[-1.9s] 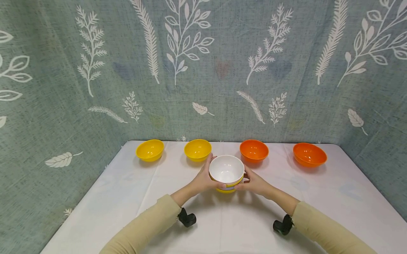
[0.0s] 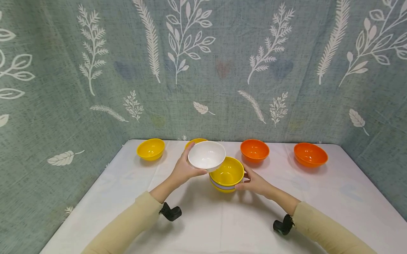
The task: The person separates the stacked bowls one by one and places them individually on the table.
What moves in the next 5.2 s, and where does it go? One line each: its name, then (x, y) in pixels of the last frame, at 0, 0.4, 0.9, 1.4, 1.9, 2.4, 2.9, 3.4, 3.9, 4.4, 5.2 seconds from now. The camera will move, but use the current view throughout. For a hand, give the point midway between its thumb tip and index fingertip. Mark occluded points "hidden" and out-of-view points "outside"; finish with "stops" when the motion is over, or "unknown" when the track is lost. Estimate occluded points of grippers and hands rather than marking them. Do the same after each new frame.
white bowl: (207, 156) (185, 152) (151, 155) (136, 171) (133, 181) (130, 183) stops
left hand: (193, 155) (172, 152) (137, 155) (122, 168) (119, 178) (113, 182) (117, 166) (145, 152) (173, 156) (195, 161) (211, 167)

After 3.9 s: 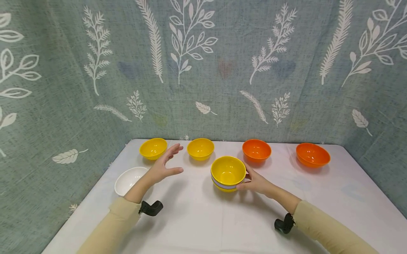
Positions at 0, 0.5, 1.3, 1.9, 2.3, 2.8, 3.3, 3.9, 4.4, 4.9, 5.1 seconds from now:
yellow bowl: (228, 171) (228, 171) (229, 171) (228, 171) (229, 171) (228, 171) (228, 171) (225, 164) (205, 157) (189, 166) (188, 172)
left hand: (175, 155) (197, 161) (213, 167) (213, 167) (214, 167) (215, 168) (215, 169) (212, 163) (192, 157) (176, 165) (175, 170)

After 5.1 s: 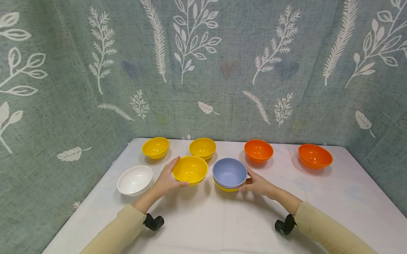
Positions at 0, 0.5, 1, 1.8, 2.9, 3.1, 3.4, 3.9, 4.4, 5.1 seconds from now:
yellow bowl: (190, 171) (191, 180) (193, 180) (189, 181) stops
blue bowl: (230, 173) (230, 173) (230, 173) (230, 173) (230, 173) (229, 173) (228, 172) (226, 166) (231, 170) (238, 178)
yellow bowl: (229, 190) (229, 190) (229, 190) (229, 190) (228, 190) (229, 190) (229, 189) (226, 180) (230, 186) (240, 195)
left hand: (178, 169) (179, 177) (179, 179) (178, 172) (212, 172) (211, 173) (210, 174) (209, 172) (213, 176) (223, 182)
right hand: (231, 176) (231, 176) (231, 175) (231, 175) (228, 171) (227, 171) (229, 168) (227, 166) (230, 168) (238, 174)

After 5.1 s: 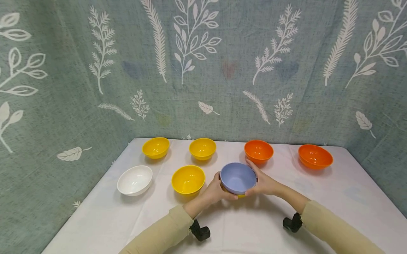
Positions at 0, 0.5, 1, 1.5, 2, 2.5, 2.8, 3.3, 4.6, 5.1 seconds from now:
blue bowl: (238, 178) (241, 185) (241, 185) (242, 184) (258, 172) (298, 166) (317, 174) (311, 179) (308, 196) (305, 194)
yellow bowl: (240, 195) (243, 204) (243, 204) (242, 203) (240, 191) (242, 188) (242, 189) (242, 188) hidden (242, 188)
right hand: (237, 174) (240, 182) (239, 182) (241, 181) (256, 171) (297, 166) (316, 172) (332, 181) (302, 192) (301, 192)

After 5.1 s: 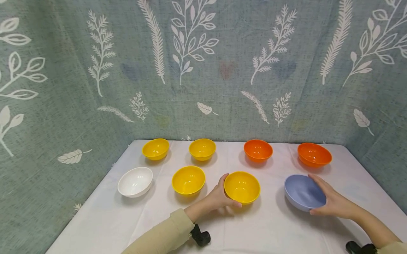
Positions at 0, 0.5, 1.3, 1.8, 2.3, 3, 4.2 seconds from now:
blue bowl: (305, 193) (315, 187) (317, 185) (313, 184) (316, 184) (328, 187) (335, 189)
yellow bowl: (242, 188) (242, 188) (242, 187) (242, 188) (242, 188) (242, 188) (255, 187)
left hand: (227, 187) (227, 187) (227, 187) (227, 187) (227, 186) (227, 187) (239, 186)
right hand: (301, 191) (311, 184) (326, 187) (307, 181) (309, 181) (322, 184) (272, 179)

